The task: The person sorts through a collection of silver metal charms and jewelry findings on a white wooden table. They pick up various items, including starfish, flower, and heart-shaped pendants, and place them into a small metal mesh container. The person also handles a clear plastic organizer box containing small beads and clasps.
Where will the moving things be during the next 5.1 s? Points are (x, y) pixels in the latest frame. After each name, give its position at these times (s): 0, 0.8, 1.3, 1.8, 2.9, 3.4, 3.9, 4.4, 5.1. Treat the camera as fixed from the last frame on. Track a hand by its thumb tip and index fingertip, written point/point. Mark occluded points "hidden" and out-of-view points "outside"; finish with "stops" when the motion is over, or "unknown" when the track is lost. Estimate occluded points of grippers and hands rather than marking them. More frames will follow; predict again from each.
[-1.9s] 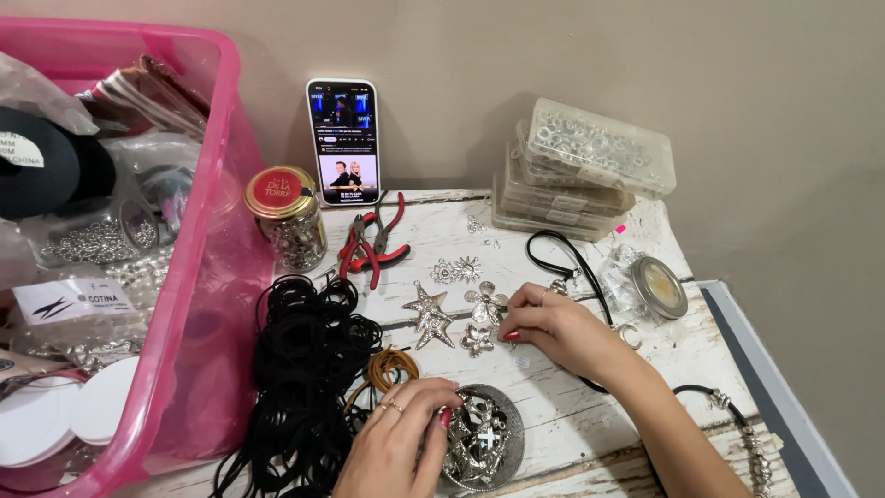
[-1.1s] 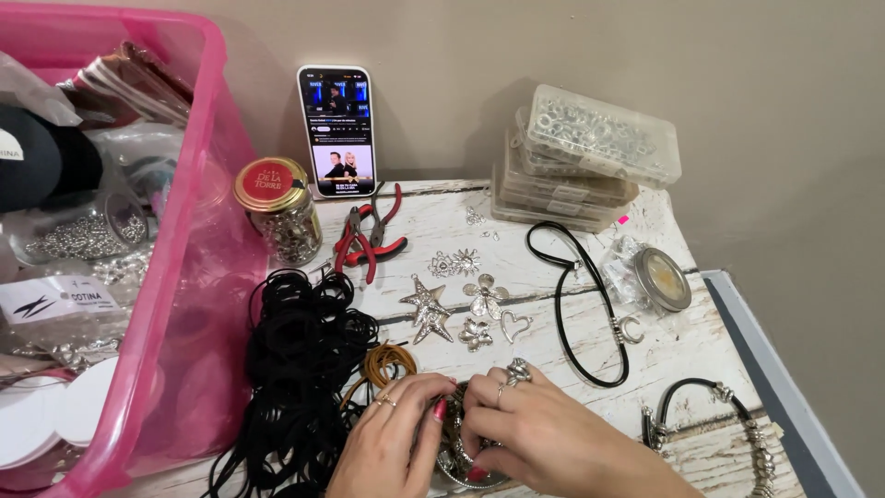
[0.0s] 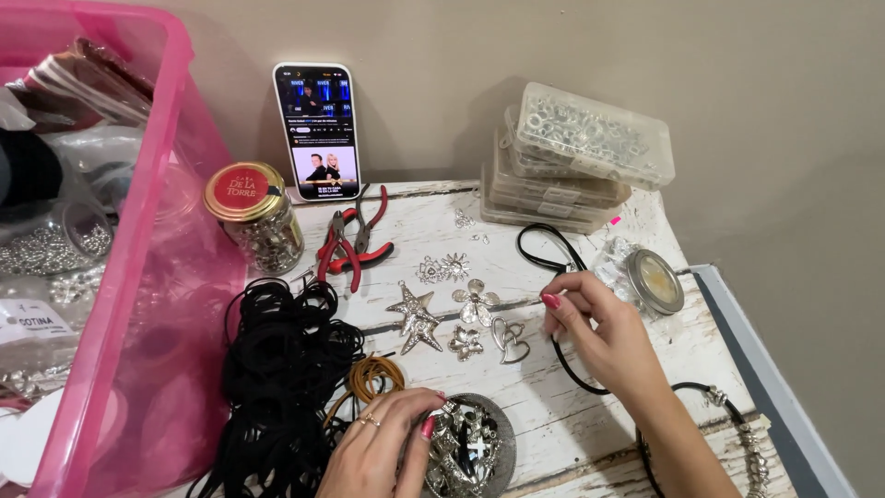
round container of silver charms: (467, 445) (467, 442) (466, 439) (465, 434) (460, 432) (462, 434) (463, 433) (463, 434) (437, 444)
left hand: (426, 423)/(439, 403) (420, 421)/(445, 404) (411, 481)/(441, 442) (363, 418)/(400, 418) (383, 442)/(431, 406) (382, 443)/(430, 412) (379, 447)/(430, 410) (383, 449)/(432, 413) (407, 439)/(434, 409)
right hand: (550, 302)/(544, 302) (535, 396)/(496, 376) (502, 477)/(493, 460) (500, 495)/(467, 419) (491, 492)/(456, 430) (483, 482)/(470, 459) outside/(448, 434) (462, 476)/(436, 438) (448, 469)/(445, 436)

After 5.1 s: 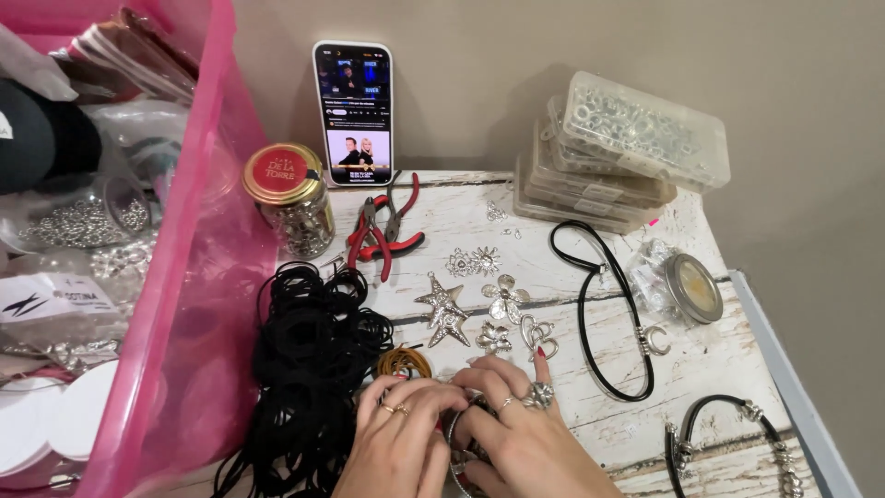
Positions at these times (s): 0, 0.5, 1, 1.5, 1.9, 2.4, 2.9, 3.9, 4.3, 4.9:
round container of silver charms: (463, 443) (493, 449) (495, 448) (492, 449) (492, 445) stops
silver starfish pendant: (440, 296) (440, 296) (440, 296) (440, 296) (440, 296) (440, 296) (440, 296) (434, 286) (419, 279) (422, 281)
small silver sun charm: (485, 260) (485, 260) (485, 260) (485, 260) (485, 260) (485, 260) (484, 260) (438, 282) (423, 275) (425, 277)
silver spiral charm: hidden (575, 311) (522, 308) (507, 247) (485, 254) (483, 255) (486, 258) (443, 280) (428, 275) (426, 277)
left hand: (432, 434)/(461, 406) (426, 438)/(461, 413) (427, 435)/(464, 412) (427, 444)/(464, 411) (424, 446)/(462, 411) (417, 444)/(459, 413) (417, 446)/(459, 415) (424, 448)/(461, 414) (427, 446)/(461, 412) (418, 444)/(461, 416)
right hand: (469, 465)/(467, 432) (597, 319)/(596, 302) (534, 313)/(528, 280) (512, 249)/(513, 249) (485, 258)/(493, 249) (484, 271)/(488, 251) (486, 273)/(486, 254) (439, 306)/(442, 272) (422, 295)/(430, 267) (495, 240)/(477, 236)

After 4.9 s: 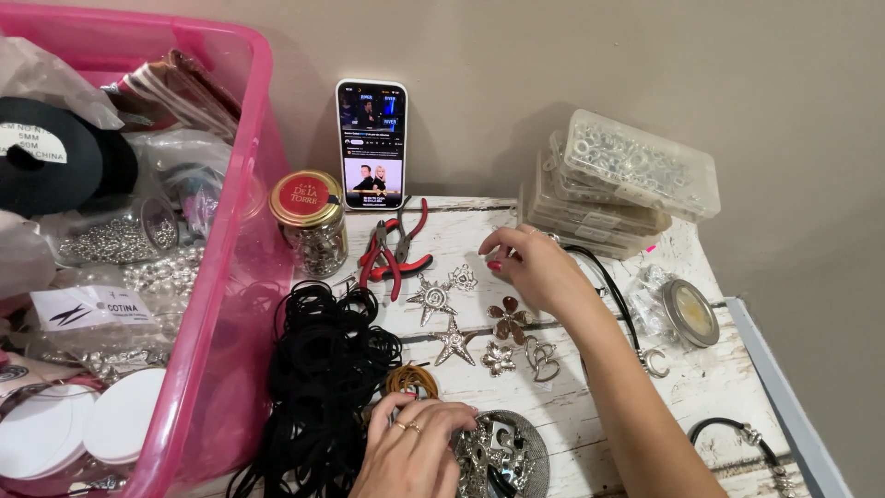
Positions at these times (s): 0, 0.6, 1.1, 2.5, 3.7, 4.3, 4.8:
left hand: (427, 459)/(469, 431) (421, 463)/(468, 431) (424, 456)/(468, 426) (468, 442)/(489, 427) (452, 438)/(467, 454) (471, 438)/(481, 423) (464, 435)/(467, 414)
right hand: (502, 263)/(485, 258) (498, 283)/(471, 276) (529, 265)/(513, 262) (567, 470)/(515, 406) outside/(514, 429) (520, 441)/(513, 434) (492, 442)/(489, 434)

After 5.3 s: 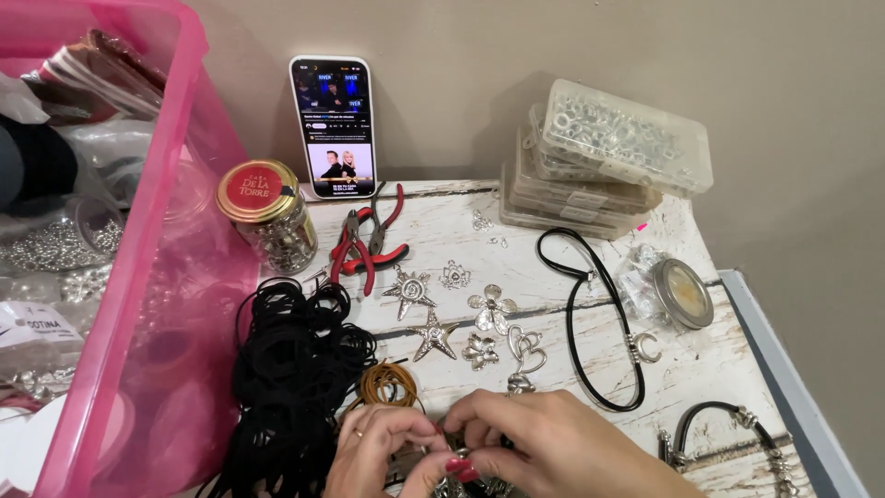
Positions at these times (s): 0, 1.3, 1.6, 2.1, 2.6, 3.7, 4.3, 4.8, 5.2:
silver spiral charm: (460, 454) (415, 284) (478, 249) (470, 267) (468, 276) stops
left hand: (444, 453)/(428, 435) (402, 422)/(405, 412) (406, 423)/(408, 413) (405, 419)/(407, 410) (407, 419)/(408, 411) (409, 424)/(406, 420) (413, 423)/(412, 418) stops
right hand: (466, 464)/(451, 431) (426, 283)/(423, 266) (494, 246)/(490, 248) (479, 261)/(483, 264) (507, 236)/(511, 256) (543, 469)/(510, 440) (535, 494)/(508, 444) outside/(513, 469) outside

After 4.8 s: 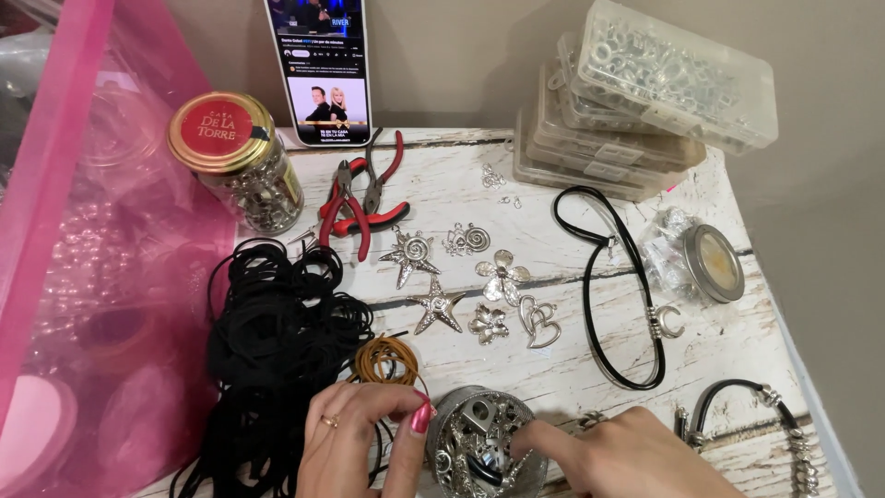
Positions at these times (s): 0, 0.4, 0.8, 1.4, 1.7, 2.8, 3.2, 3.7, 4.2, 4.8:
left hand: (416, 412)/(418, 403) (416, 412)/(417, 407) (418, 412)/(420, 410) (419, 415)/(420, 412) (419, 413)/(420, 410) (421, 419)/(423, 412) (419, 414)/(424, 412) (418, 412)/(422, 408) (421, 415)/(422, 412) (421, 422)/(426, 420)
right hand: outside/(519, 448) (522, 495)/(548, 489) (528, 489)/(511, 462) (534, 494)/(529, 466) (527, 491)/(523, 471) outside outside/(511, 478) outside/(512, 473) outside/(518, 479) (510, 487)/(530, 491)

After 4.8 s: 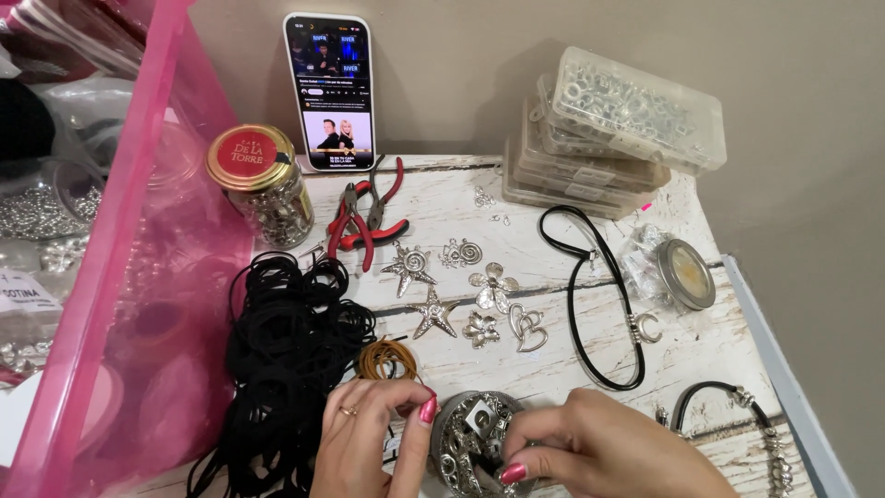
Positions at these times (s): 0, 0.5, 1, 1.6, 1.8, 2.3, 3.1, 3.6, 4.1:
round container of silver charms: (478, 443) (478, 443) (478, 443) (478, 443) (478, 443) (478, 443) (478, 443) (488, 450) (460, 198)
small silver cross charm: hidden (510, 408) (485, 419) (501, 240) stops
left hand: (422, 408)/(426, 408) (491, 465)/(477, 417) (465, 432)/(461, 427) (441, 423)/(451, 409) (444, 425)/(455, 413) (490, 486)/(496, 469) (459, 457)/(490, 435) (410, 396)/(420, 390) (416, 403)/(430, 386)
right hand: (502, 472)/(521, 478) (531, 403)/(499, 411) (493, 432)/(480, 412) (499, 229)/(498, 224) (487, 241)/(493, 229) (489, 497)/(483, 481) (548, 381)/(532, 375) (485, 491)/(453, 399) (433, 228)/(461, 139)

